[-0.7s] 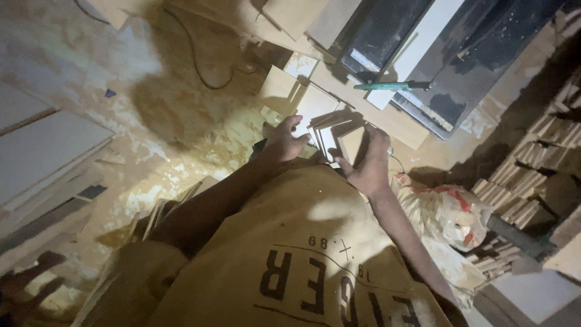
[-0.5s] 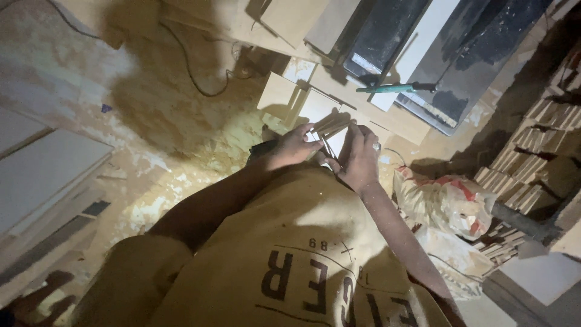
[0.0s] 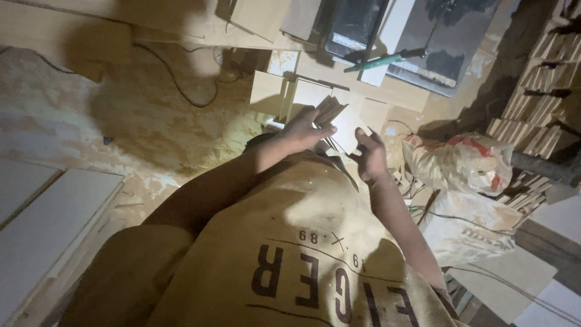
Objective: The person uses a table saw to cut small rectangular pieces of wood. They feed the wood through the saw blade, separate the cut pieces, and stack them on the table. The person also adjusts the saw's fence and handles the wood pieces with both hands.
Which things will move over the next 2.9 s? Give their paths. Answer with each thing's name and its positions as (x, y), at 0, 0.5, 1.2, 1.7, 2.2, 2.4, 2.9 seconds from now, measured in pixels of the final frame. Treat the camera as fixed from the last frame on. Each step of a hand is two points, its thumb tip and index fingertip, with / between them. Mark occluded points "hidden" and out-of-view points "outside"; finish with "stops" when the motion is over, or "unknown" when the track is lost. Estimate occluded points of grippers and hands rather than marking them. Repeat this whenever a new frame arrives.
stack of small rectangular wood pieces: (343, 125) (353, 133) (373, 167) (409, 158) (403, 165) (394, 165) (313, 128)
left hand: (338, 134)/(321, 109) (338, 146)/(332, 135) (358, 169)/(360, 140) (304, 162)/(301, 141) (308, 134)/(289, 122) (297, 132)/(279, 122) (191, 121)/(174, 119)
right hand: (359, 130)/(365, 129) (359, 138)/(362, 124) (406, 175)/(385, 147) (411, 161)/(416, 147) (401, 163)/(417, 144) (396, 167)/(405, 146) (323, 131)/(324, 138)

